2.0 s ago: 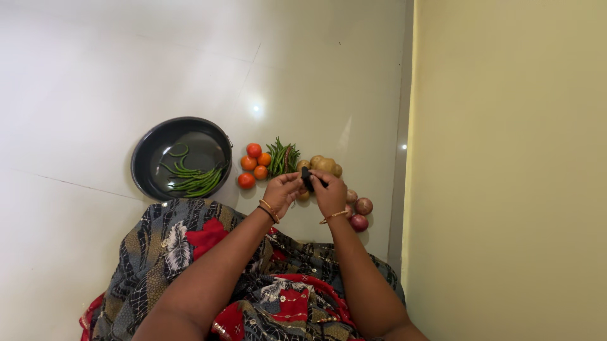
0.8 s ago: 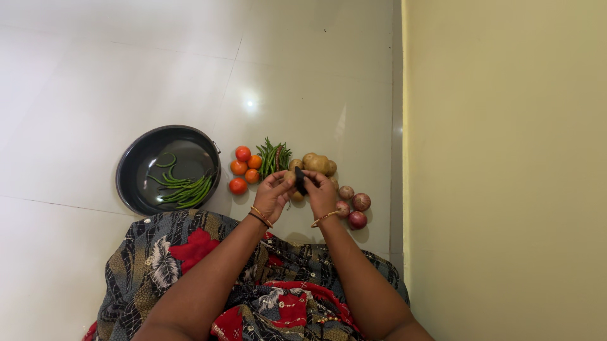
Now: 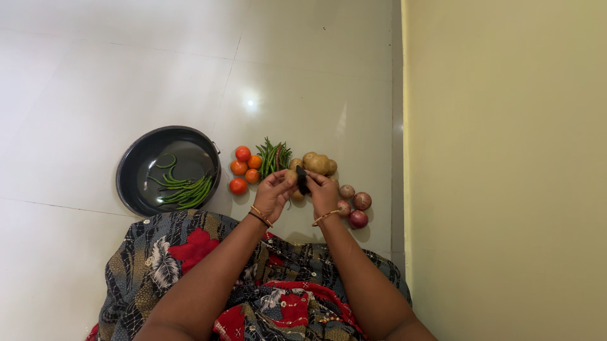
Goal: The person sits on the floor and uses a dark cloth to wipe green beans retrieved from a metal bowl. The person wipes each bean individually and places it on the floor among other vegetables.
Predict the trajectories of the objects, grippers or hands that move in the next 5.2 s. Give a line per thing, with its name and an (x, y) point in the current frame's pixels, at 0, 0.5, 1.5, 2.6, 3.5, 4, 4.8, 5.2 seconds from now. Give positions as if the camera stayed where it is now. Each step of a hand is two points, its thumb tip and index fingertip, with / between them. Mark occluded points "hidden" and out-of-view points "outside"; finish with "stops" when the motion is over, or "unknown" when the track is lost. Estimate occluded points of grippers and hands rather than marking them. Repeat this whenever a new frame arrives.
left hand: (288, 179)/(288, 172) (292, 184)/(292, 172) (294, 185)/(294, 172) (292, 183)/(291, 172) (291, 183)/(289, 173) (300, 191)/(298, 176) (293, 186)/(291, 173) (288, 181)/(285, 171)

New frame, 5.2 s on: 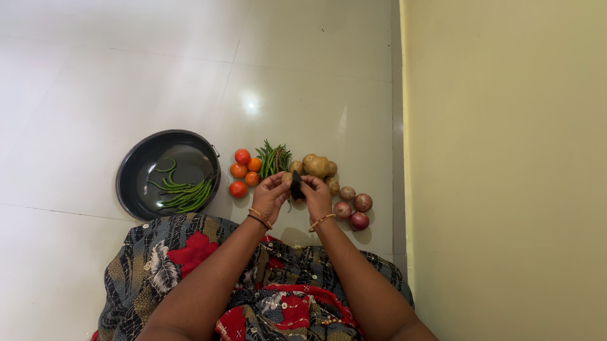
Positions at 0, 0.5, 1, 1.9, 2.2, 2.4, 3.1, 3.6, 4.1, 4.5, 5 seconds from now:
left hand: (287, 182)/(284, 173) (294, 188)/(294, 175) (292, 187)/(291, 176) (293, 187)/(293, 176) (291, 185)/(290, 175) (286, 182)/(284, 174) (291, 186)/(291, 174) (292, 187)/(291, 176) (290, 184)/(287, 173) (288, 184)/(287, 174) (295, 191)/(295, 175)

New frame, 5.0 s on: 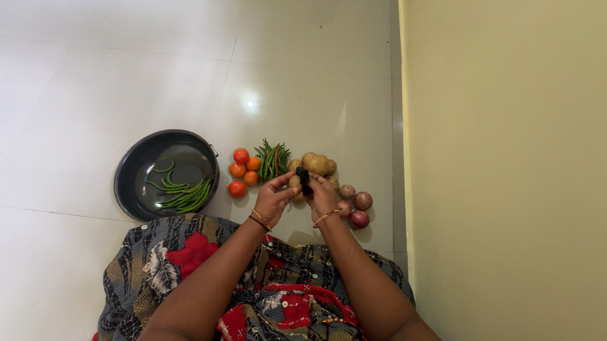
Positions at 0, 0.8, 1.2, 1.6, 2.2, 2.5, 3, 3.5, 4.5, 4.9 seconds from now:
left hand: (294, 190)/(294, 174) (295, 190)/(293, 177) (288, 183)/(285, 171) (286, 182)/(283, 171) (293, 187)/(290, 173) (286, 183)/(280, 172) (296, 191)/(293, 176) (291, 185)/(283, 176) (282, 182)/(288, 174) (291, 184)/(295, 178)

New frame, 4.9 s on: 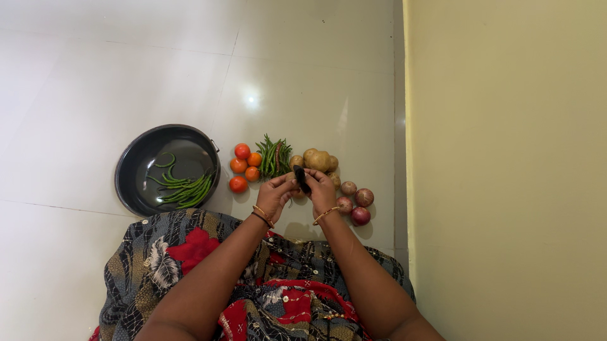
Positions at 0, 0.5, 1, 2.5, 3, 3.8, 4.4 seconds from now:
dark cloth: (301, 178) (303, 176) (298, 178) (319, 163) (335, 158) (332, 156) (331, 164)
left hand: (293, 181)/(296, 174) (288, 177)/(291, 170) (291, 181)/(293, 170) (293, 177)/(292, 162) (299, 180)/(294, 167) (289, 167)/(290, 162) (184, 181)/(185, 175)
right hand: (306, 172)/(302, 171) (307, 171)/(304, 172) (304, 174)/(300, 170) (326, 163)/(323, 161) (342, 159)/(337, 156) (338, 157)/(333, 154) (343, 154)/(336, 157)

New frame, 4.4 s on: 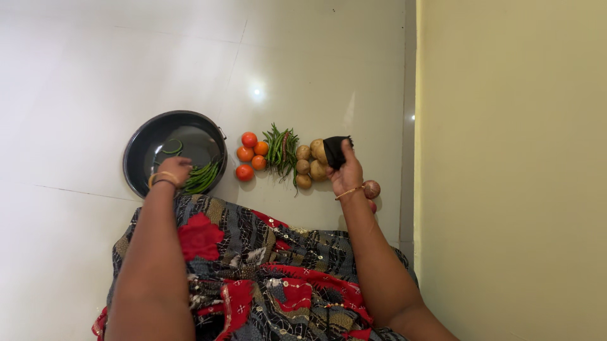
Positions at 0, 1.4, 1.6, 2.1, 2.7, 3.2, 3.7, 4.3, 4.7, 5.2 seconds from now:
dark cloth: (335, 151) (322, 155) (321, 155) (320, 157) (317, 161) (325, 161) (334, 154) stops
pair of green beans: hidden hidden hidden (160, 148) (270, 127) (325, 151) (331, 152) (328, 146) stops
left hand: (190, 168)/(190, 162) (204, 163)/(194, 158) (197, 157)/(194, 154) (166, 147)/(169, 150) (253, 140)/(250, 130) (302, 164)/(306, 157) (305, 165)/(311, 168) (305, 162)/(314, 171) (311, 171)/(311, 181) (301, 159)/(309, 167)
right hand: (346, 141)/(339, 144) (320, 154)/(319, 153) (320, 154)/(320, 153) (319, 155)/(319, 153) (313, 162)/(312, 157) (317, 149)/(312, 146) (323, 146)/(322, 144) (313, 150)/(309, 152) (313, 150)/(312, 158) (319, 147)/(312, 151)

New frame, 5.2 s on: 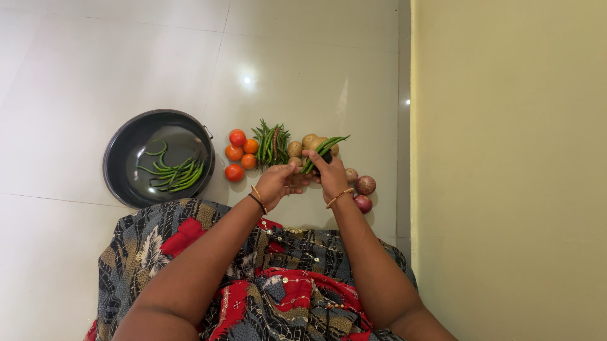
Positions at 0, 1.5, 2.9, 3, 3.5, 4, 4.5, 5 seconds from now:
dark cloth: (323, 157) (296, 165) (300, 157) (302, 158) (319, 155) (301, 167) (312, 161) (335, 151)
pair of green beans: (322, 149) (301, 144) (304, 143) (307, 145) (318, 161) (303, 147) (314, 154) (321, 172)
left hand: (293, 163)/(302, 171) (294, 171)/(295, 176) (298, 174)/(300, 180) (299, 175)/(300, 181) (310, 183)/(307, 187) (297, 176)/(299, 181) (307, 180)/(307, 182) (313, 189)/(310, 192)
right hand: (312, 151)/(305, 154) (298, 163)/(302, 163) (298, 166)/(307, 164) (300, 164)/(309, 164) (324, 149)/(327, 148) (303, 164)/(310, 163) (317, 155)/(324, 156) (340, 144)/(343, 148)

